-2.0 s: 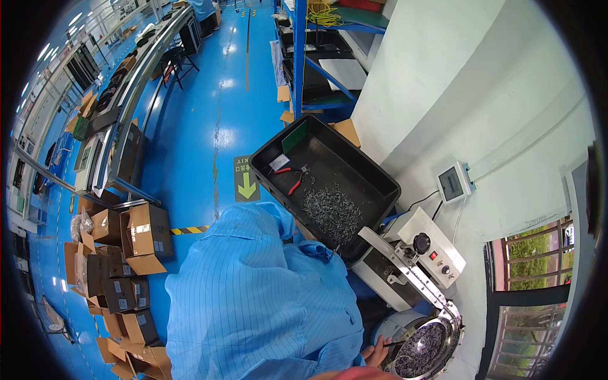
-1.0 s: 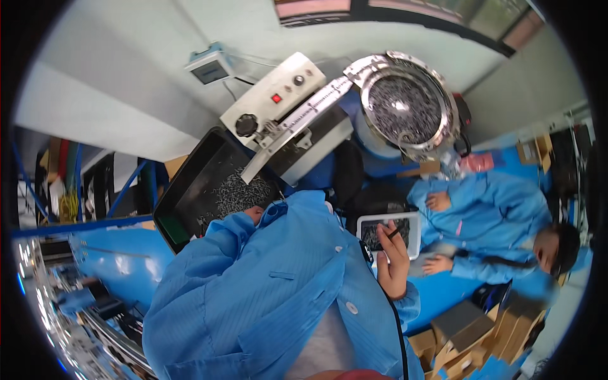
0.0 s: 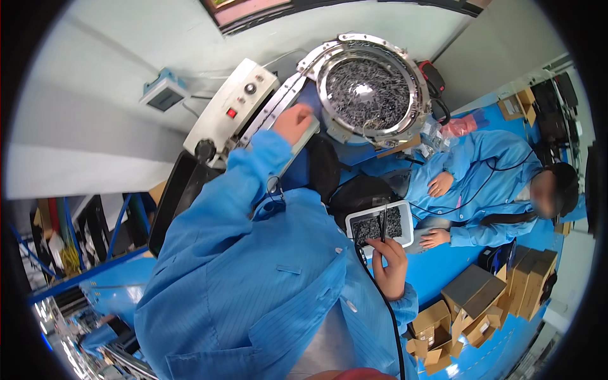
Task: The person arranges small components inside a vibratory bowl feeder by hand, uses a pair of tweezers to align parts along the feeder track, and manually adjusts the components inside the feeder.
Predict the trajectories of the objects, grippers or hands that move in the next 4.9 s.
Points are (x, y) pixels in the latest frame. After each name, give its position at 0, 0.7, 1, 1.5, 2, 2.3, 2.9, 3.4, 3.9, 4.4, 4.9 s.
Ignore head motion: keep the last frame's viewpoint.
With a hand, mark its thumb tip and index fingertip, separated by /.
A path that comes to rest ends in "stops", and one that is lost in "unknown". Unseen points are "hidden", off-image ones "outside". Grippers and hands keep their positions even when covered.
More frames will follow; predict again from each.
black tweezers: (383, 226) (384, 251) (381, 244) (379, 240) (368, 243) (367, 243) (364, 241) hidden hidden hidden hidden
left hand: (308, 121)/(310, 113) (365, 38)/(361, 37) (365, 40)/(363, 39) (362, 38)/(358, 37) (364, 40)/(361, 37) (363, 42)/(360, 38) (358, 38)/(354, 37) (375, 71)/(378, 70) (364, 35)/(366, 34) (359, 33)/(360, 31) (365, 47)/(369, 47)
right hand: (376, 254)/(372, 243) (375, 251)/(376, 246) (371, 247)/(371, 245) (369, 242)/(369, 239) (358, 243)/(357, 243) (356, 243)/(356, 243) (354, 241)/(354, 242) (343, 238)/(347, 240) (328, 257)/(333, 258) (335, 245)/(338, 247) (336, 239)/(339, 242)

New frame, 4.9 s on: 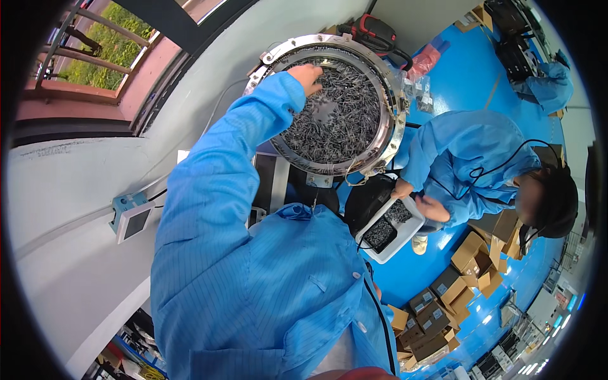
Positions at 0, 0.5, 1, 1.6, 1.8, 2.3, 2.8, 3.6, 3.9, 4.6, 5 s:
left hand: (314, 84)/(318, 79) (294, 57)/(296, 54) (308, 77)/(307, 76) (309, 76)/(307, 63) (298, 77)/(287, 69) (296, 66)/(281, 58) (303, 59)/(289, 54) (360, 48)/(346, 41) (369, 68)/(368, 53) (313, 80)/(308, 77) (296, 56)/(294, 53)
right hand: (362, 288)/(365, 285) (385, 259)/(389, 252) (379, 268)/(379, 262) (359, 284)/(363, 283) (360, 284)/(363, 282) (362, 283)/(364, 281) (362, 282)/(365, 280) (378, 280)/(379, 275) (382, 278)/(382, 274) (375, 281)/(377, 277) (376, 281)/(379, 278)

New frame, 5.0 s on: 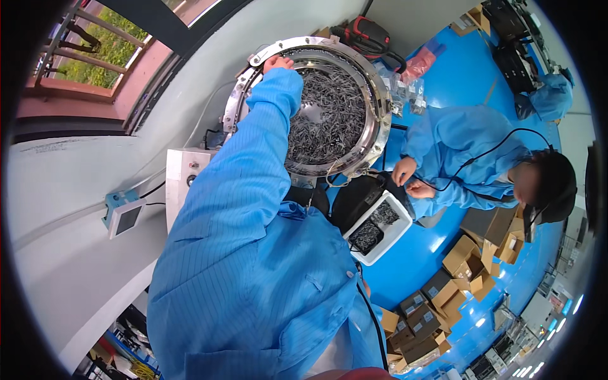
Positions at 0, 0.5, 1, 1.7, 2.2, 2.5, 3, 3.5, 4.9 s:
left hand: (281, 59)/(279, 57) (283, 59)/(282, 55) (273, 60)/(278, 59) (289, 83)/(289, 72) (270, 83)/(274, 71) (272, 71)/(274, 65) (280, 65)/(278, 65) (279, 69)/(274, 66) (302, 56)/(296, 56)
right hand: (361, 283)/(365, 279) (356, 285)/(359, 282) (349, 285)/(352, 283) (349, 288)/(351, 282) (348, 285)/(351, 283) (344, 287)/(347, 283) (346, 286)/(348, 284) (345, 286)/(347, 284) (365, 283)/(364, 281)

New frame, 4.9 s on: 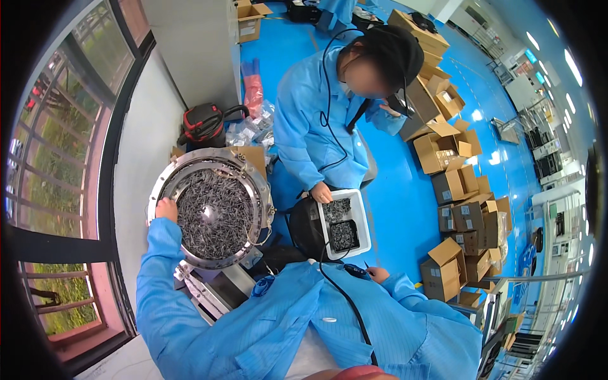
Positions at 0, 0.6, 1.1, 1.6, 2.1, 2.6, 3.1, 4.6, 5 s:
black tweezers: (367, 266) (367, 269) (357, 268) hidden hidden hidden hidden (303, 278) (303, 285)
left hand: (167, 203)/(165, 206) (167, 205)/(164, 206) (165, 215)/(164, 218) (180, 224)/(179, 222) (159, 235)/(159, 232) (157, 230)/(156, 233) (155, 226)/(154, 223) (170, 240)/(169, 237) (193, 273)/(191, 268)
right hand: (365, 273)/(365, 271) (363, 275)/(363, 273) (358, 281)/(358, 276) (358, 289)/(359, 284) (358, 289)/(360, 285) (355, 290)/(357, 285) (356, 288)/(357, 283) (315, 291)/(305, 281) (310, 290)/(311, 286)

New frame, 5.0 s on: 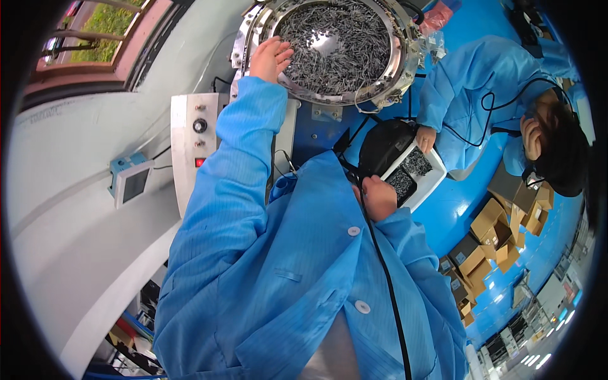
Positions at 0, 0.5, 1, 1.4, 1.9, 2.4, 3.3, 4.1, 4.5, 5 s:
black tweezers: (359, 180) (368, 196) (361, 249) (360, 279) (367, 252) (340, 245) (338, 261) (317, 268) (334, 244) (373, 226)
black pouch: (330, 132) (330, 132) (330, 132) (330, 132) (330, 132) (330, 132) (330, 132) (334, 187) (324, 158) (323, 142)
left hand: (276, 45)/(278, 40) (277, 169)/(278, 159) (349, 212)/(351, 201) (353, 222)/(354, 217) (344, 266)/(346, 263) (350, 291)/(350, 287) (331, 208)/(338, 189) (336, 208)/(332, 194) (312, 183)/(312, 172) (309, 163)/(306, 158)
right hand: (361, 192)/(365, 190) (375, 210)/(376, 213) (375, 261)/(373, 263) (375, 299)/(376, 289) (369, 259)/(370, 249) (357, 266)/(352, 261) (350, 288)/(352, 285) (335, 291)/(334, 287) (345, 276)/(341, 263) (375, 238)/(372, 223)

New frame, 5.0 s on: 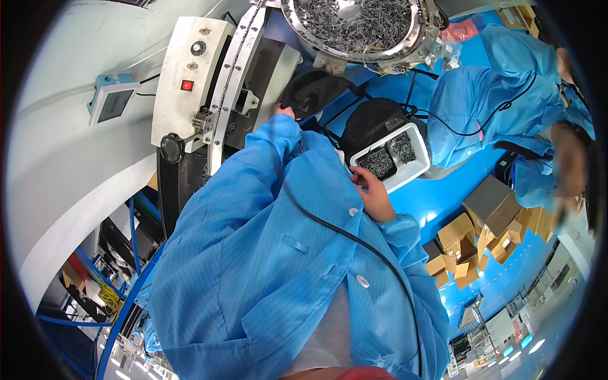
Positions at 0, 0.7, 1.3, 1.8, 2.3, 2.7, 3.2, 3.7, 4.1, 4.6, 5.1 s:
black tweezers: (352, 172) (380, 136) (363, 140) (392, 166) (396, 190) hidden hidden hidden hidden hidden hidden
left hand: (294, 103)/(293, 98) (281, 93)/(279, 94) outside outside outside outside outside outside outside outside outside
right hand: (352, 186)/(351, 170) (379, 165)/(372, 152) (371, 147)/(368, 142) (383, 176)/(383, 173) (389, 189)/(384, 188) (366, 190)/(366, 189) (362, 183)/(364, 182) (355, 185)/(359, 185) (355, 184)/(359, 186) (354, 185)/(358, 187) (355, 182)/(358, 180)

